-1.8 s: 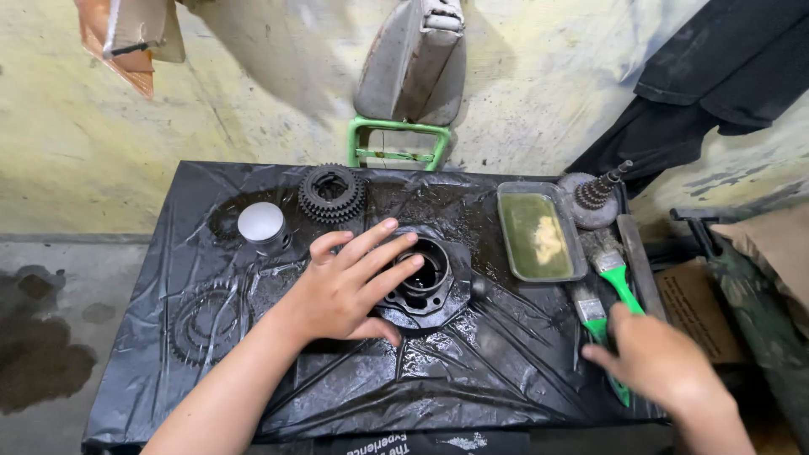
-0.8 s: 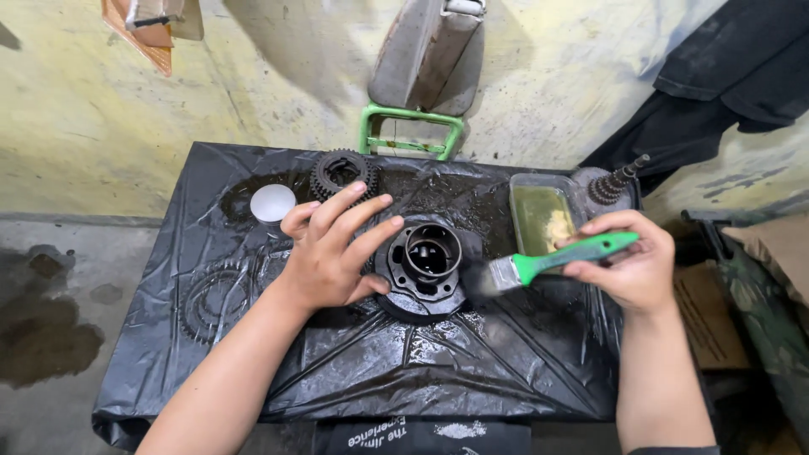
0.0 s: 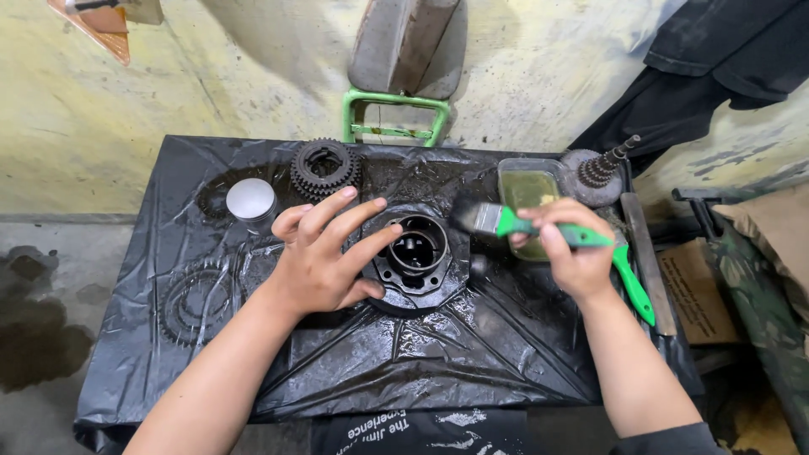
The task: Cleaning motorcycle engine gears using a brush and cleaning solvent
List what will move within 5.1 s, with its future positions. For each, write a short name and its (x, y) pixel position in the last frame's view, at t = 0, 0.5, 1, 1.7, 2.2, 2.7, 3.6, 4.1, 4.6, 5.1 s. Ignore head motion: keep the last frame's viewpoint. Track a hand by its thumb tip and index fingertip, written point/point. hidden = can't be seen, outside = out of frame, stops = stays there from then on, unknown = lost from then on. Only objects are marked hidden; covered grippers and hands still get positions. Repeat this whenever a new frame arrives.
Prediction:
green-handled paintbrush: (528, 226) (516, 271) (529, 283) (531, 277) (535, 261) (530, 258) (517, 234) (524, 232) (533, 256) (534, 239)
left hand: (386, 304)/(400, 230) (387, 301)/(401, 229) (388, 304)/(402, 230) (390, 298)/(401, 228) (404, 270)/(404, 244) (411, 263)/(407, 243) (399, 266)/(402, 220) (396, 255)/(396, 210) (391, 257)/(390, 213) (391, 259)/(390, 216)
right hand: (544, 226)/(541, 231) (522, 292)/(509, 286) (546, 296)/(522, 297) (553, 281)/(529, 285) (557, 262)/(536, 266) (549, 261)/(530, 269) (520, 244)/(508, 246) (530, 234)/(521, 239) (548, 235)/(536, 238) (542, 244)/(540, 233)

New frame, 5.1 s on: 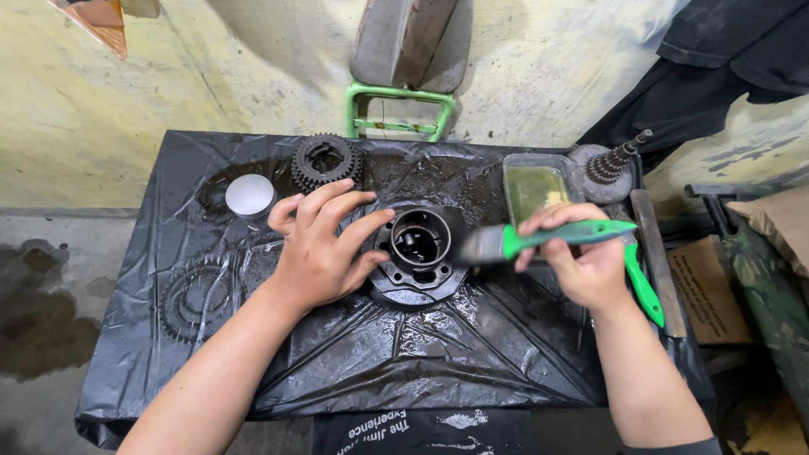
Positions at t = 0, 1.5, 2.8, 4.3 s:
green-handled paintbrush: (538, 239) (534, 255) (501, 329) (534, 238)
left hand: (390, 259)/(389, 215) (400, 305)/(399, 213) (399, 295)/(404, 207) (401, 301)/(399, 215)
right hand: (547, 245)/(545, 233) (532, 261)/(527, 250) (507, 341)/(490, 327) (534, 244)/(528, 232)

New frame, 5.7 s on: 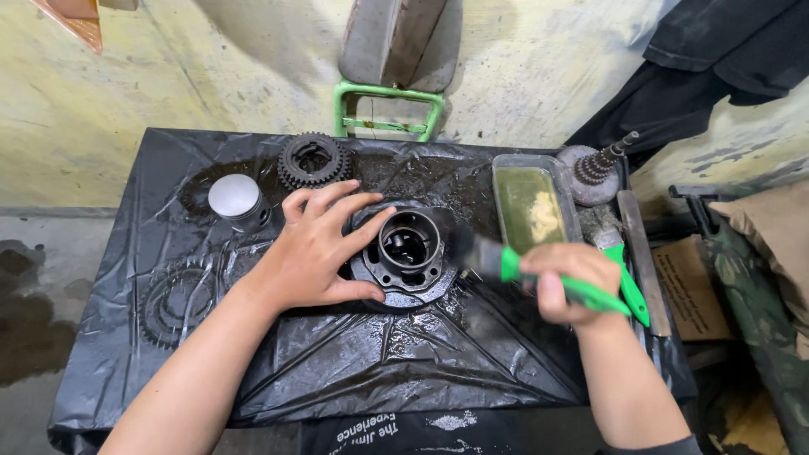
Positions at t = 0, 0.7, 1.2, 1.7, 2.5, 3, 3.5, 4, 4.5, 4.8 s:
green-handled paintbrush: (536, 273) (530, 261) (530, 276) (534, 256) (529, 271) (523, 261) (512, 246) (517, 263) (521, 271) (514, 325)
right hand: (541, 275)/(525, 270) (548, 266)/(522, 260) (541, 280)/(519, 271) (537, 256)/(519, 254) (537, 272)/(513, 269) (526, 264)/(511, 252) (504, 254)/(500, 239) (508, 270)/(500, 261) (529, 273)/(509, 264) (517, 328)/(490, 326)

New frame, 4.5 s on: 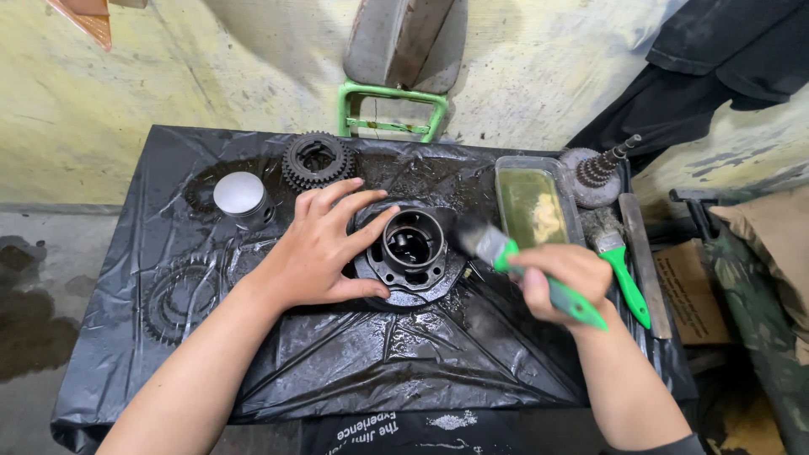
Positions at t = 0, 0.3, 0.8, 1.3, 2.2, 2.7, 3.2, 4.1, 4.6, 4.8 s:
green-handled paintbrush: (525, 269) (516, 323) (519, 298) (510, 309) (503, 315) (522, 273) (536, 305) (511, 256) (497, 249) (529, 266)
right hand: (532, 272)/(512, 263) (520, 325)/(493, 324) (523, 298)/(498, 297) (509, 325)/(485, 311) (506, 324)/(478, 309) (521, 274)/(495, 265) (538, 302)/(505, 298) (507, 265)/(491, 247) (487, 254)/(486, 241) (526, 265)/(516, 260)

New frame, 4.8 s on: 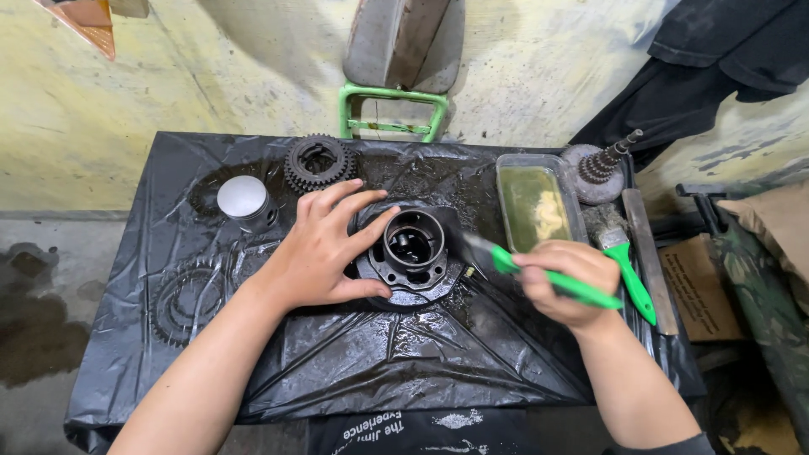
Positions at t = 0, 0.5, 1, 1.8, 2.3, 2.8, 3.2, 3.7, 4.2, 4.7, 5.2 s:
green-handled paintbrush: (528, 268) (522, 315) (538, 276) (524, 275) (529, 252) (528, 270) (528, 261) (518, 289) (525, 290) (526, 292) (529, 282)
left hand: (395, 303)/(394, 216) (396, 303)/(394, 216) (378, 271)/(390, 201) (404, 270)/(395, 248) (387, 249)/(387, 219) (387, 266)/(397, 250) (388, 264)/(396, 252) (390, 265)/(398, 253) (388, 260)/(396, 251) stops
right hand: (524, 267)/(515, 262) (524, 313)/(509, 316) (545, 259)/(528, 270) (521, 255)/(508, 268) (537, 237)/(515, 242) (533, 254)/(518, 260) (530, 244)/(515, 249) (506, 294)/(514, 283) (520, 282)/(527, 291) (524, 292)/(527, 297) (526, 276)/(527, 288)

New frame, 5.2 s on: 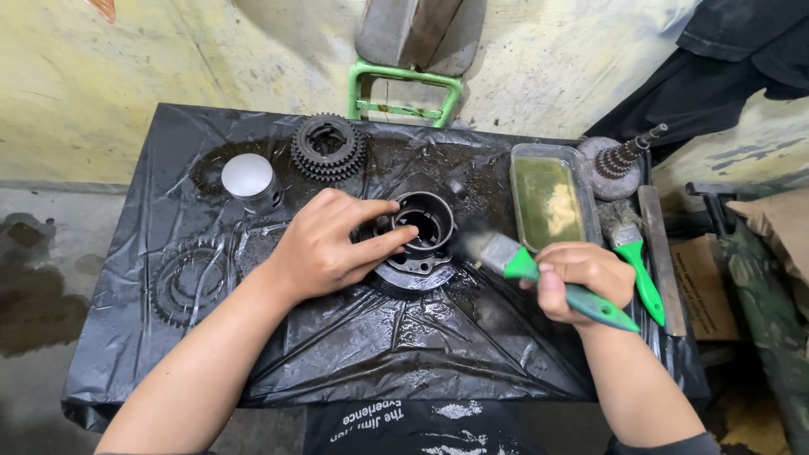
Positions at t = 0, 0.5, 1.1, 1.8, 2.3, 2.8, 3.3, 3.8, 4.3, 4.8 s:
green-handled paintbrush: (544, 276) (543, 268) (518, 293) (531, 311) (496, 326) (497, 318) (511, 310) (535, 293) (539, 295) (529, 312)
right hand: (542, 269)/(542, 281) (547, 265)/(545, 272) (514, 293)/(518, 297) (527, 317)/(519, 310) (486, 350)/(473, 318) (483, 330)/(477, 310) (505, 316)/(493, 302) (533, 295)/(521, 283) (538, 297)/(527, 291) (525, 314)/(513, 305)

